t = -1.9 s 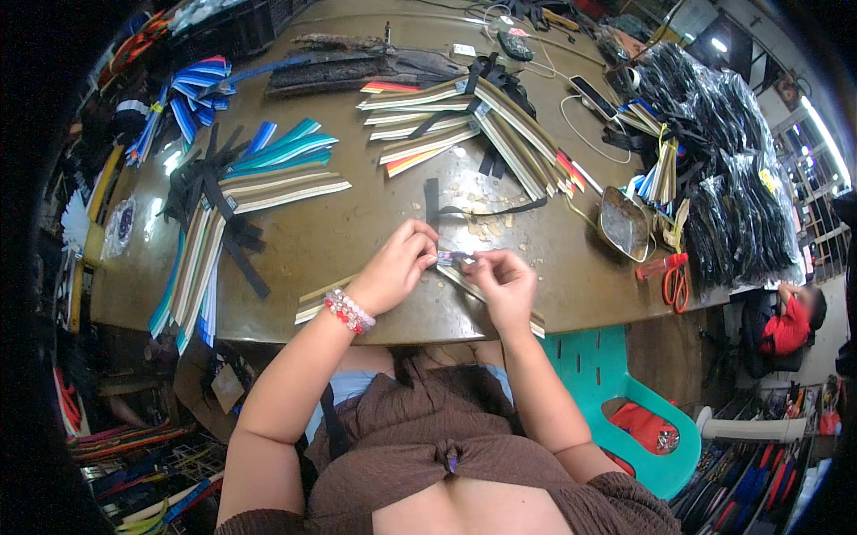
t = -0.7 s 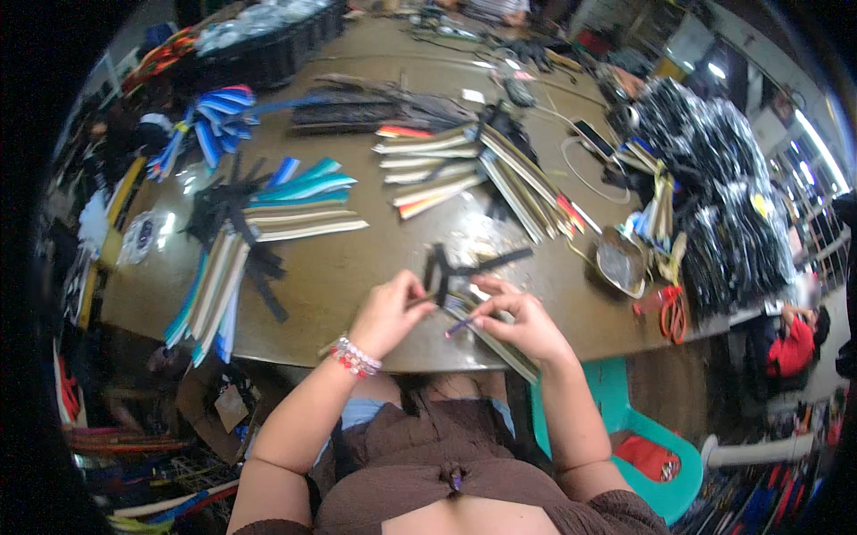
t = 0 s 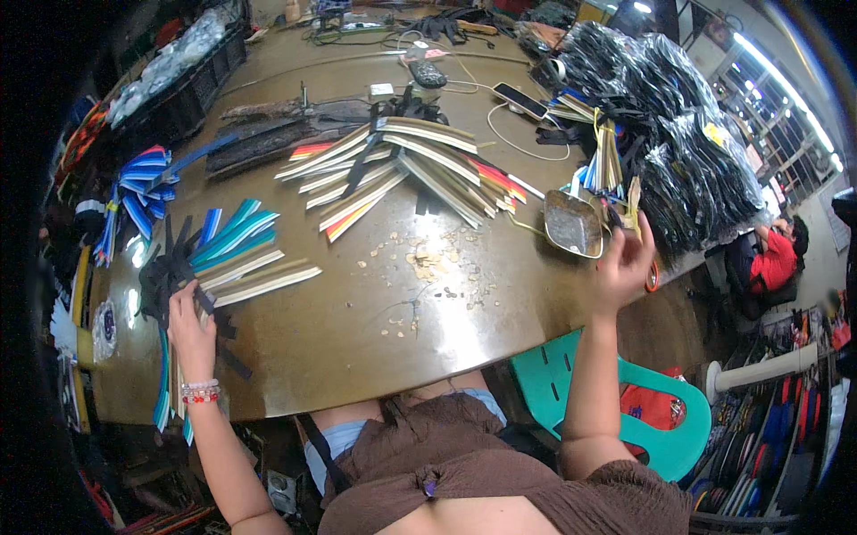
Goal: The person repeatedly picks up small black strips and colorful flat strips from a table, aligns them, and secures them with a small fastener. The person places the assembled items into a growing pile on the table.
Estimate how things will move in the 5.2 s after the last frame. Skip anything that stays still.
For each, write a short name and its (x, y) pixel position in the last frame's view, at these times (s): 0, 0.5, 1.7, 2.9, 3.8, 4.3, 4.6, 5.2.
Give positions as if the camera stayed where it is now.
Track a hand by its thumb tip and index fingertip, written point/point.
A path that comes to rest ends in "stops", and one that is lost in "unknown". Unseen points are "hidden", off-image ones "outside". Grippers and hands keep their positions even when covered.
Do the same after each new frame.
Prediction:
small purple thread snips: (615, 217) (606, 244) (465, 271) (405, 292) (417, 278) (399, 317) (443, 261) (599, 250)
tan striped V-shaped strap: (379, 128) (379, 128) (412, 158) (420, 160) stops
tan striped V-shaped strap: (200, 294) (392, 316) (391, 317) (391, 317) (390, 316) (391, 325) (394, 313) (396, 278)
left hand: (207, 317)/(194, 280) (379, 322)/(372, 296) (438, 175)/(440, 144) (337, 274)/(335, 273) (382, 328)/(382, 315) (378, 322)/(374, 316) (385, 318)/(380, 311) (358, 293)/(364, 287)
right hand: (616, 230)/(635, 214) (601, 256)/(616, 246) (465, 284)/(480, 264) (416, 294)/(411, 289) (428, 278)/(421, 274) (410, 317)/(408, 307) (454, 271)/(450, 258) (599, 254)/(609, 250)

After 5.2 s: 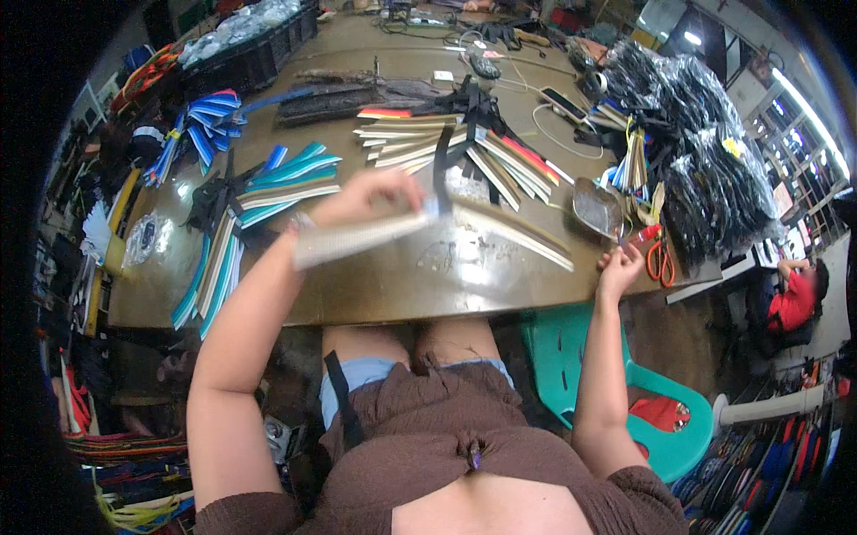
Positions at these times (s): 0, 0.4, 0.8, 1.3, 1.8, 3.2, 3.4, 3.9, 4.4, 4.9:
small purple thread snips: (620, 239) (484, 219) (447, 239) (441, 242) (453, 237) (450, 250) (471, 250) (512, 116) (642, 246) (467, 213)
tan striped V-shaped strap: (442, 207) (422, 252) (424, 253) (423, 256) (422, 255) (422, 255) (423, 257) (482, 116) (479, 131) (479, 131)
tan striped V-shaped strap: (232, 205) (232, 205) (232, 205) (232, 205) (232, 205) (232, 205) (232, 205) (231, 210) (379, 194) (423, 243)
left hand: (406, 220)/(413, 214) (419, 236)/(420, 228) (423, 234)/(419, 236) (423, 234)/(419, 235) (419, 237)/(412, 236) (419, 249)/(410, 242) (417, 259)/(405, 242) (231, 225)/(230, 201) (372, 217)/(372, 200) (425, 255)/(419, 227)
right hand: (620, 243)/(629, 242) (497, 230)/(490, 215) (458, 239)/(455, 238) (451, 246)/(451, 243) (462, 240)/(460, 239) (457, 261)/(455, 252) (467, 253)/(464, 247) (518, 113)/(521, 111) (630, 255)/(641, 257) (489, 225)/(487, 207)

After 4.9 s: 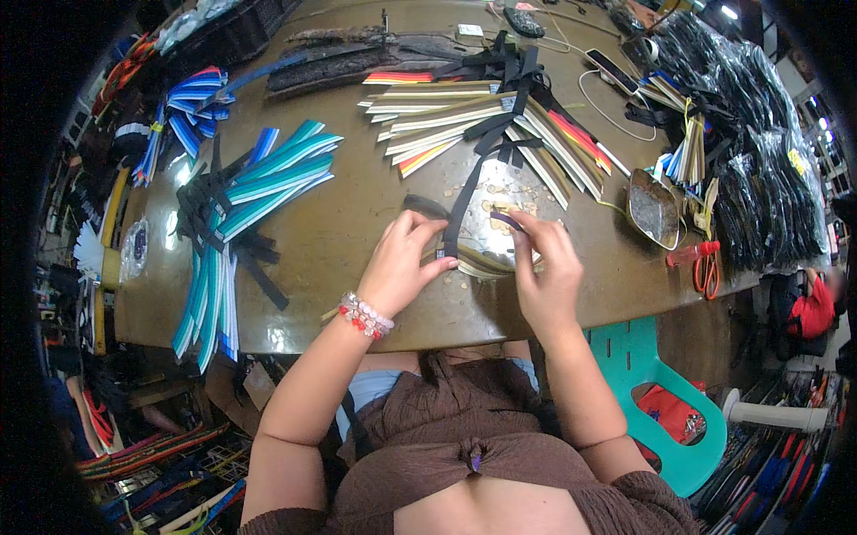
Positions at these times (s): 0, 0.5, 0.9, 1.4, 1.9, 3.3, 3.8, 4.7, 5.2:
small purple thread snips: (506, 219) (487, 231) (474, 239) (485, 225) hidden (470, 223) (476, 224) (472, 252) (499, 221)
left hand: (451, 262)/(444, 227) (454, 244)/(443, 239) (446, 237)/(439, 234) (438, 246)/(438, 238) (474, 282)/(498, 261) (450, 213)/(441, 214) (441, 216)/(432, 220) (446, 247)/(441, 246) (445, 260)/(440, 246)
right hand: (533, 236)/(532, 213) (498, 242)/(497, 235) (482, 248)/(483, 238) (492, 229)/(488, 223) (688, 262)/(699, 260) (483, 231)/(483, 225) (487, 228)/(486, 223) (485, 258)/(489, 252) (506, 234)/(504, 221)

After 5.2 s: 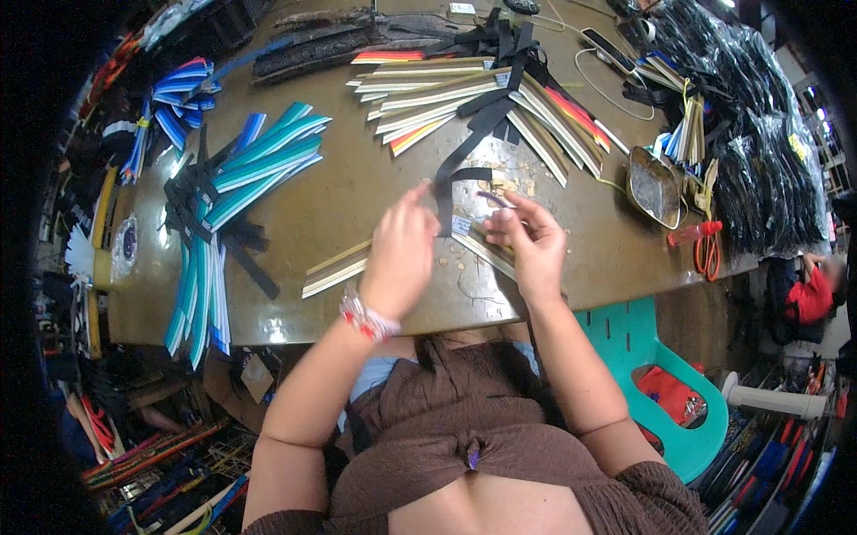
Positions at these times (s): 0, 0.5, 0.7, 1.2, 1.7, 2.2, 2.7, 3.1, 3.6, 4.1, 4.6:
small purple thread snips: (495, 199) (511, 200) (483, 210) (459, 222) (546, 225) (617, 231) (670, 238) (600, 223) (465, 207) (478, 205) (448, 221)
tan striped V-shaped strap: (446, 225) (441, 220) (442, 218) (442, 221) (485, 75) (524, 40) stops
teal striped V-shaped strap: hidden hidden hidden hidden hidden (198, 188) (195, 200) (388, 147) (439, 235) stops
left hand: (440, 240)/(435, 226) (429, 231)/(417, 210) (444, 241)/(441, 225) (431, 226)/(423, 217) (316, 141)/(311, 140) (506, 317)/(515, 296) (201, 230)/(185, 215) (377, 194)/(356, 169) (439, 232)/(428, 214) (442, 225)/(435, 217) (428, 214)/(421, 213)
right hand: (504, 212)/(501, 199) (523, 206)/(514, 199) (498, 217)/(494, 211) (480, 228)/(481, 216) (538, 126)/(533, 120) (676, 202)/(680, 195) (685, 239)/(690, 244) (681, 236)/(686, 235) (478, 213)/(473, 206) (486, 212)/(486, 210) (461, 227)/(467, 225)

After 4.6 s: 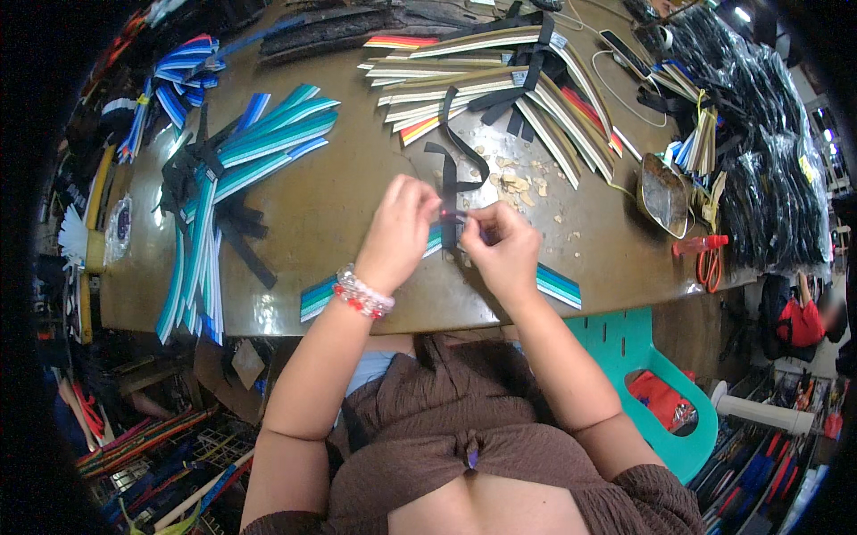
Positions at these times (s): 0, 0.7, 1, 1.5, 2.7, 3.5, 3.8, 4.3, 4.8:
small purple thread snips: (457, 215) (716, 260) (675, 235) (671, 222) (501, 219) (498, 197) (466, 210) (477, 258) (535, 238)
teal striped V-shaped strap: (450, 235) (467, 240) (471, 253) (462, 237) (460, 234) (454, 230) (452, 230) (447, 238) (479, 50)
left hand: (436, 208)/(430, 206) (463, 236)/(474, 219) (474, 242)/(495, 226) (409, 235)/(423, 241) (452, 250)/(449, 241) (458, 204)/(447, 199) (447, 196)/(436, 196) (438, 256)/(417, 238) (227, 174)/(219, 153)
right hand: (469, 223)/(475, 221) (704, 254)/(713, 256) (683, 246)/(692, 247) (659, 246)/(683, 228) (507, 228)/(510, 228) (506, 202)/(509, 205) (480, 217)/(487, 215) (493, 254)/(487, 244) (510, 78)/(510, 73)

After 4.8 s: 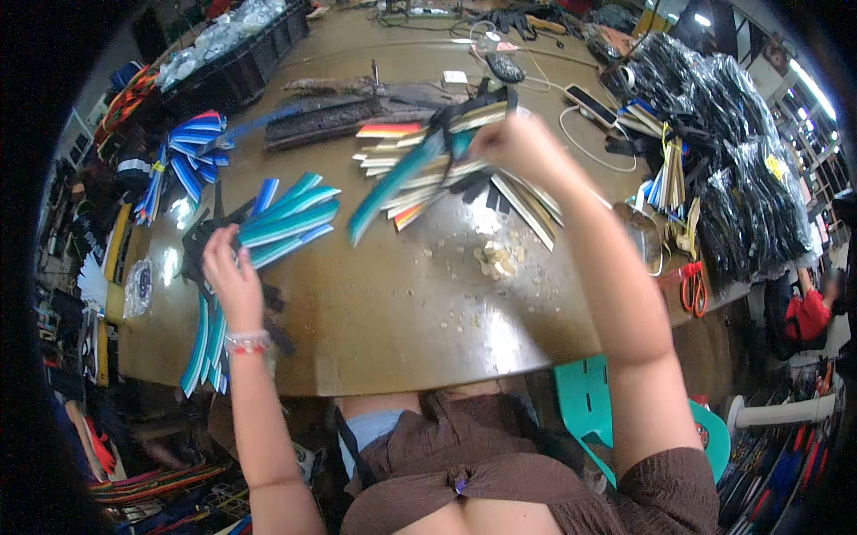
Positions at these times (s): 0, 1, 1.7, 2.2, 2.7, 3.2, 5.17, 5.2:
small purple thread snips: (514, 300) (605, 253) (479, 287) (467, 292) (483, 283) (462, 294) (670, 277) (676, 277)
teal striped V-shaped strap: (451, 140) (514, 115) stops
teal striped V-shaped strap: (232, 242) (453, 309) (458, 310) (457, 311) (456, 310) (457, 310) (501, 239) (506, 256)
left hand: (247, 253)/(238, 233) (449, 314)/(441, 283) (454, 300)/(452, 288) (422, 274)/(418, 268) (448, 291)/(442, 283) (431, 285)/(431, 279) (461, 253)/(474, 252) (453, 266)/(466, 267)
right hand: (481, 160)/(481, 154) (607, 277)/(607, 264) (487, 295)/(484, 288) (477, 300)/(476, 292) (487, 292)/(486, 286) (476, 299)/(474, 291) (657, 283)/(664, 279) (662, 284)/(668, 282)

